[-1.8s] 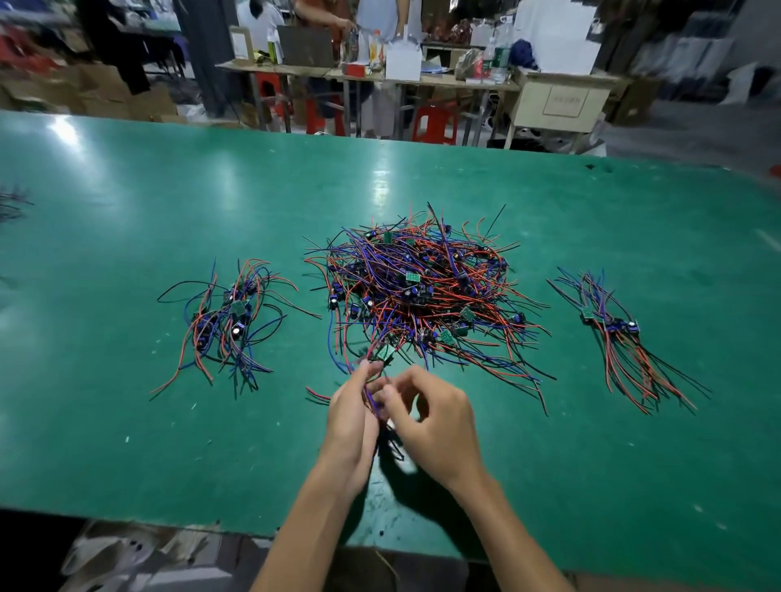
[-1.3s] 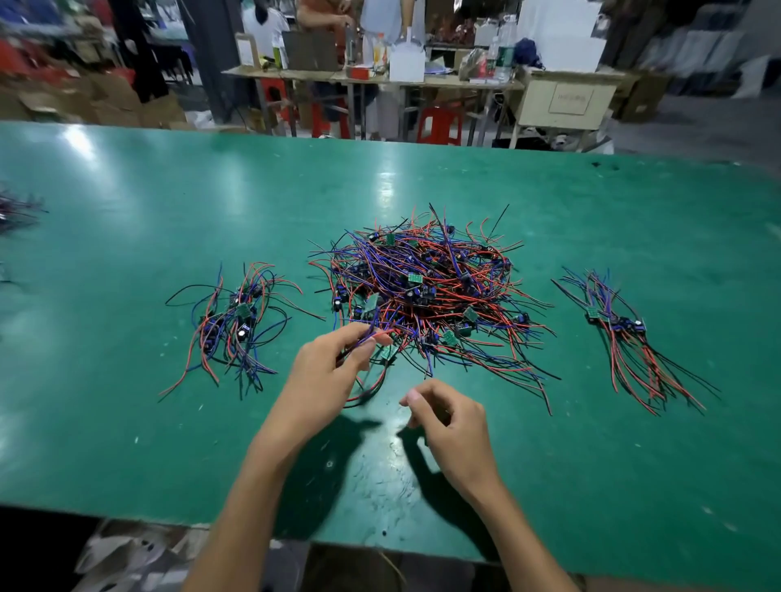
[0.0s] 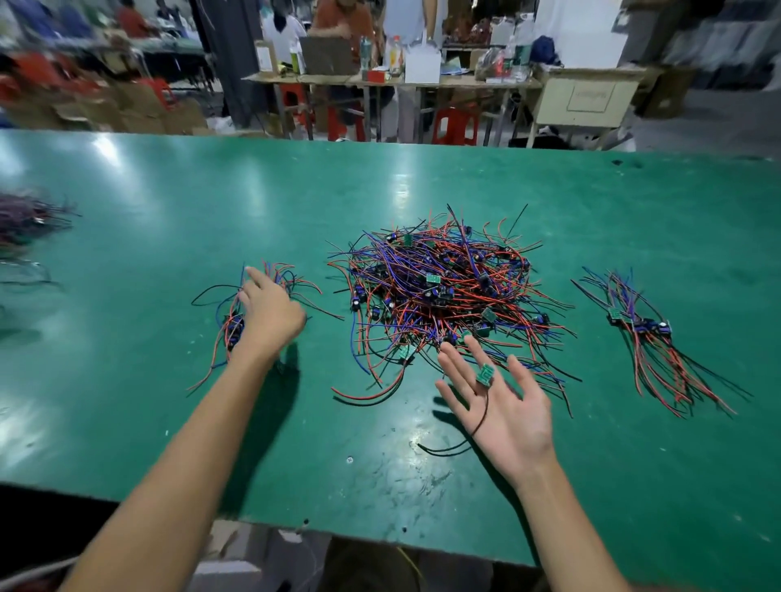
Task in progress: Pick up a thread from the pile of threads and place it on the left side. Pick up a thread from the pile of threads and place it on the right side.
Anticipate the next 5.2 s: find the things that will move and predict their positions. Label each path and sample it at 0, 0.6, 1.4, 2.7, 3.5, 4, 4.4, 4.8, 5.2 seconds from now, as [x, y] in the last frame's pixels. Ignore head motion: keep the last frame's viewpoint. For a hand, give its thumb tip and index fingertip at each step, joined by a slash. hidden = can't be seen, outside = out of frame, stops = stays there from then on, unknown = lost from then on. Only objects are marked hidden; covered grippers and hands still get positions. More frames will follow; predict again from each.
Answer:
green board with black wire: [484, 377] [453, 351] hidden hidden hidden hidden hidden hidden hidden
green board with red and black wires: [404, 355] [403, 356] [403, 357] [405, 321] hidden hidden hidden hidden hidden
module with red and black wires: hidden hidden hidden [411, 381] [404, 362] [437, 375] [454, 359] [464, 387] [286, 280]
left hand: [287, 309]/[247, 280] [450, 362]/[449, 339] [418, 360]/[403, 354] [408, 322]/[410, 318] [356, 329]/[361, 312] [440, 379]/[446, 369] [467, 375]/[455, 343] [470, 401]/[466, 380] [300, 285]/[288, 281]
right hand: [499, 358]/[463, 346] [470, 329]/[440, 315] [478, 389]/[465, 378] [443, 389]/[433, 393] [445, 400]/[447, 401] [516, 379]/[503, 386] [538, 372]/[518, 372] [489, 386]/[494, 368] [482, 387]/[485, 372]

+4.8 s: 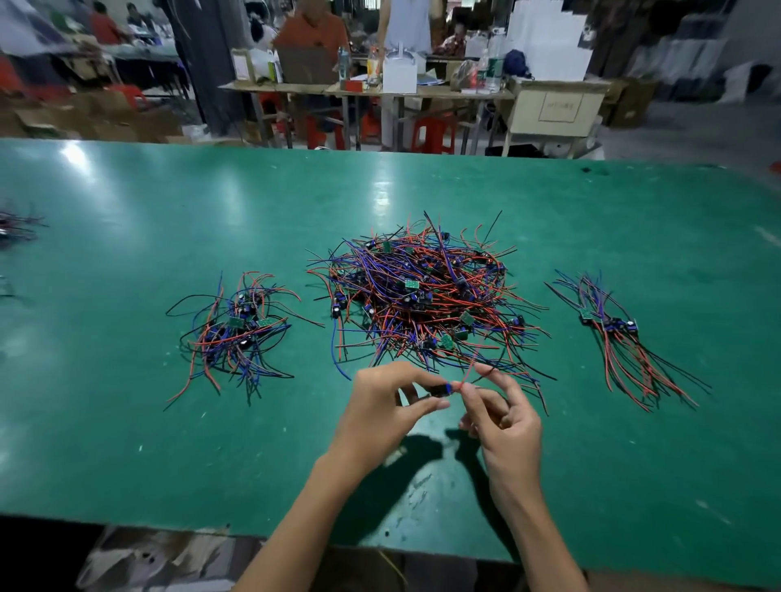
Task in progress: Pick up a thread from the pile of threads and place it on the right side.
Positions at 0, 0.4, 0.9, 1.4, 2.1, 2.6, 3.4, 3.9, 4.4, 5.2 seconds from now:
module with red and black wires: [443, 389] [265, 289] hidden hidden hidden hidden hidden hidden hidden hidden
module with blue and black wires: hidden hidden hidden [379, 313] [369, 319] [248, 304] [268, 375] stops
green board with purple, red and black wires: hidden hidden hidden [430, 380] [433, 396] [433, 396] [438, 391] [452, 387] [454, 395] [424, 375]
left hand: [449, 404]/[445, 383] [279, 294]/[267, 290] [351, 308]/[335, 307] [384, 310]/[380, 299] [380, 323]/[370, 301] [267, 310]/[256, 296] [438, 405]/[440, 388] [457, 388]/[463, 386] [462, 388]/[460, 402] [428, 365]/[437, 360]
right hand: [467, 387]/[472, 370] [461, 389]/[463, 375] [456, 397]/[452, 388] [453, 398]/[447, 392] [449, 400]/[441, 397] [441, 401]/[442, 377] [466, 378]/[448, 386] [461, 361]/[453, 368] [471, 361]/[453, 358] [443, 386]/[444, 364]

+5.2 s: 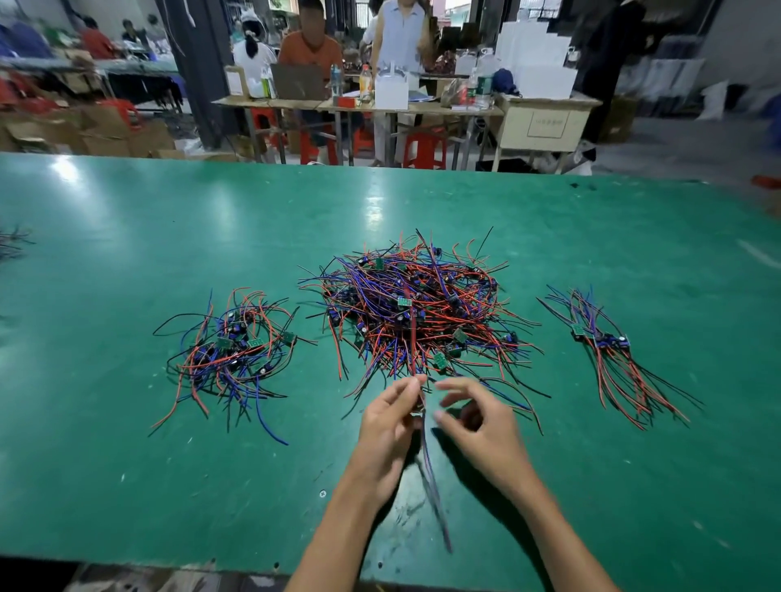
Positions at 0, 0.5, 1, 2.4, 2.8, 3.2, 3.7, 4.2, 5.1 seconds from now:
green board with purple, red and black wires: [417, 397] [404, 397] [483, 401] [442, 438] [446, 452] [455, 424] [449, 407] [501, 379] [584, 341]
left hand: [421, 387]/[430, 381] [398, 383]/[395, 383] [423, 392]/[435, 383] [452, 420]/[454, 430] [459, 437]/[458, 445] [451, 417]/[460, 417] [427, 411]/[433, 411] [429, 415]/[424, 406] [391, 386]/[397, 396]
right hand: [437, 407]/[438, 385] [417, 408]/[419, 401] [482, 383]/[475, 391] [469, 373]/[452, 376] [483, 375]/[472, 371] [470, 382]/[455, 388] [483, 384]/[473, 380] [533, 349]/[522, 342] [511, 333]/[516, 328]

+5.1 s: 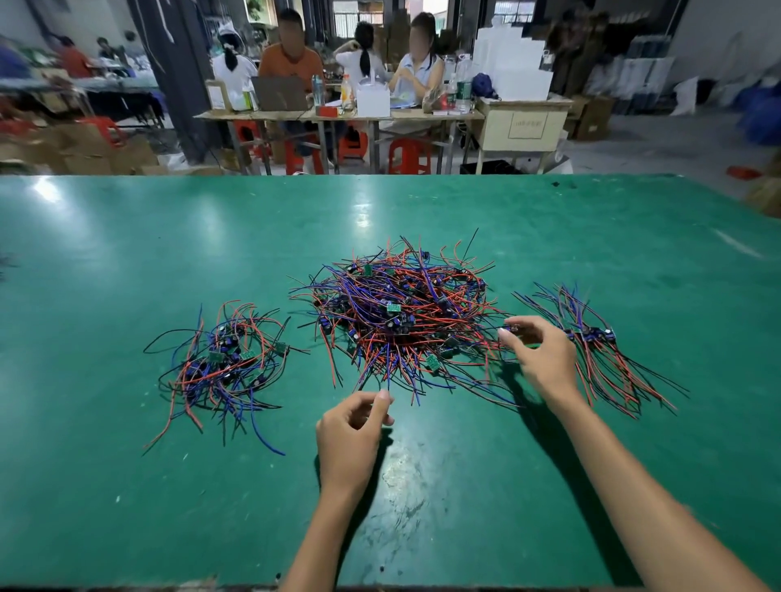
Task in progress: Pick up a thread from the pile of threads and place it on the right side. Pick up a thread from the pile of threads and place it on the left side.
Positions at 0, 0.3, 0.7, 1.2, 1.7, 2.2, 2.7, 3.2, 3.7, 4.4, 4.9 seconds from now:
small module with thin wires: [509, 330] [497, 345] [433, 355] [246, 344] hidden hidden hidden hidden hidden hidden hidden
module with red and black leads: hidden hidden hidden hidden [331, 379] [365, 386] [377, 382] [340, 363] [219, 301] hidden hidden
left hand: [386, 391]/[392, 400] [430, 391]/[427, 371] [414, 357]/[423, 356] [286, 337]/[272, 340] [329, 371]/[321, 394] [404, 408]/[404, 430] [378, 375]/[386, 393] [338, 369]/[359, 368] [222, 304]/[223, 314] [385, 391]/[393, 381] [407, 389]/[417, 397]
right hand: [500, 332]/[505, 327] [494, 347]/[494, 335] [455, 370]/[458, 351] [445, 401]/[449, 398] [455, 407]/[452, 403] [379, 377]/[366, 411] [390, 400]/[379, 386] [453, 392]/[425, 398] [446, 399]/[433, 402] [428, 381]/[433, 379] [457, 379]/[453, 380]

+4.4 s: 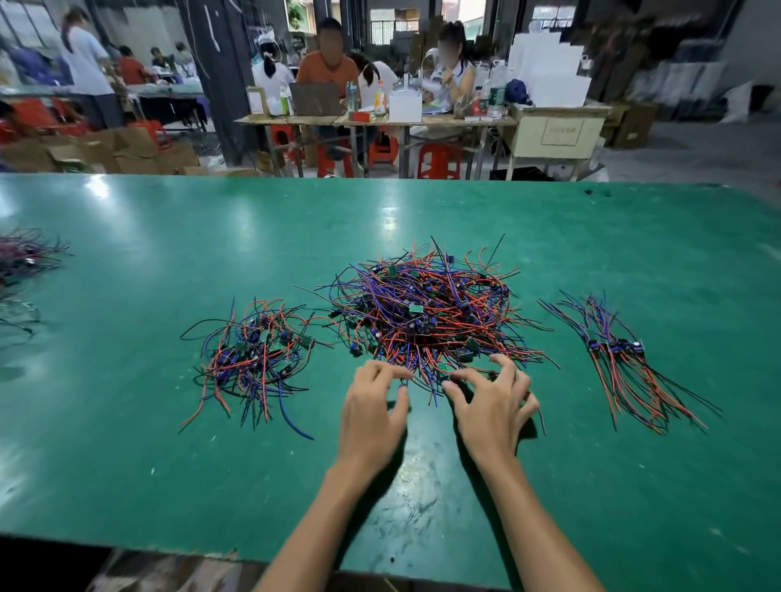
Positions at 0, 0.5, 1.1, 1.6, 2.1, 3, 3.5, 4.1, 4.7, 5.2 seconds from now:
green board with colored wires: [453, 372] [458, 370] [427, 389] [265, 301] hidden hidden hidden hidden hidden hidden
module with red and black wires: [356, 349] [356, 349] [356, 349] [356, 349] [353, 346] [317, 301] [270, 326] hidden hidden hidden
green board with colored wires: hidden hidden hidden hidden hidden hidden [361, 331] [366, 336] [352, 316] [283, 349]
left hand: [403, 389]/[411, 379] [425, 388]/[435, 397] [411, 384]/[416, 384] [269, 315]/[269, 313] [355, 337]/[352, 331] [320, 312]/[324, 305] [304, 335]/[303, 327] [366, 337]/[361, 330] [359, 329]/[347, 312] [301, 362]/[302, 352]
right hand: [446, 382]/[451, 380] [475, 382]/[471, 382] [436, 417]/[440, 415] [433, 423]/[438, 424] [434, 423]/[441, 426] [436, 418]/[440, 423] [435, 420]/[439, 426] [436, 416]/[439, 422] stops

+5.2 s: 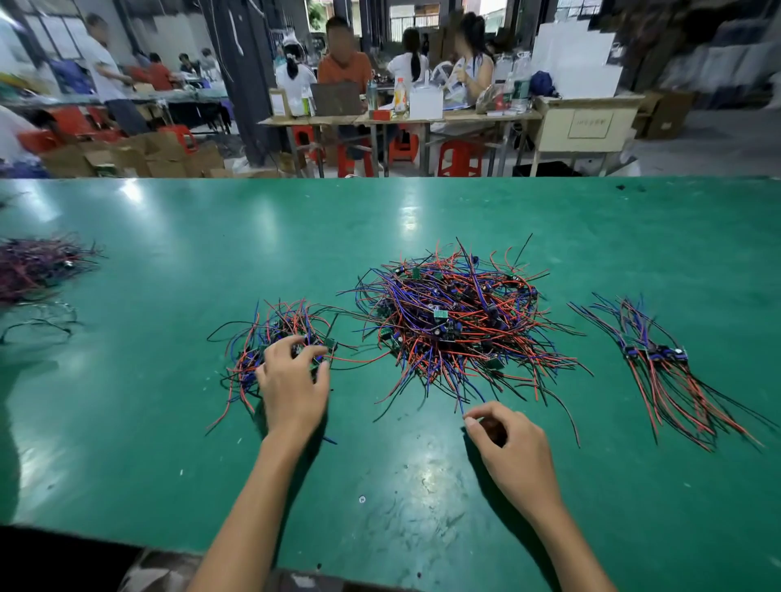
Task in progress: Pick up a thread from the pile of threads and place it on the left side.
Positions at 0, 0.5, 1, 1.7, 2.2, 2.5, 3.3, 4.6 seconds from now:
green board with colored wires: [307, 354] [308, 370] stops
module with red and black leads: hidden [399, 344] [432, 357] [423, 390] [282, 288] hidden hidden hidden
green board with red, black and purple wires: hidden hidden hidden hidden [467, 382] [467, 382] [465, 415] [494, 422]
left hand: [324, 366]/[325, 357] [403, 329]/[395, 338] [434, 355]/[427, 353] [418, 381]/[442, 376] [296, 287]/[292, 278] [368, 347]/[371, 338] [465, 418]/[451, 397] [496, 424]/[497, 416]
right hand: [467, 422]/[466, 426] [470, 422]/[469, 426] [470, 414]/[466, 421] [479, 422]/[474, 414] [473, 422]/[470, 415] [482, 409]/[481, 410] [488, 409]/[476, 401] [501, 411]/[501, 392]

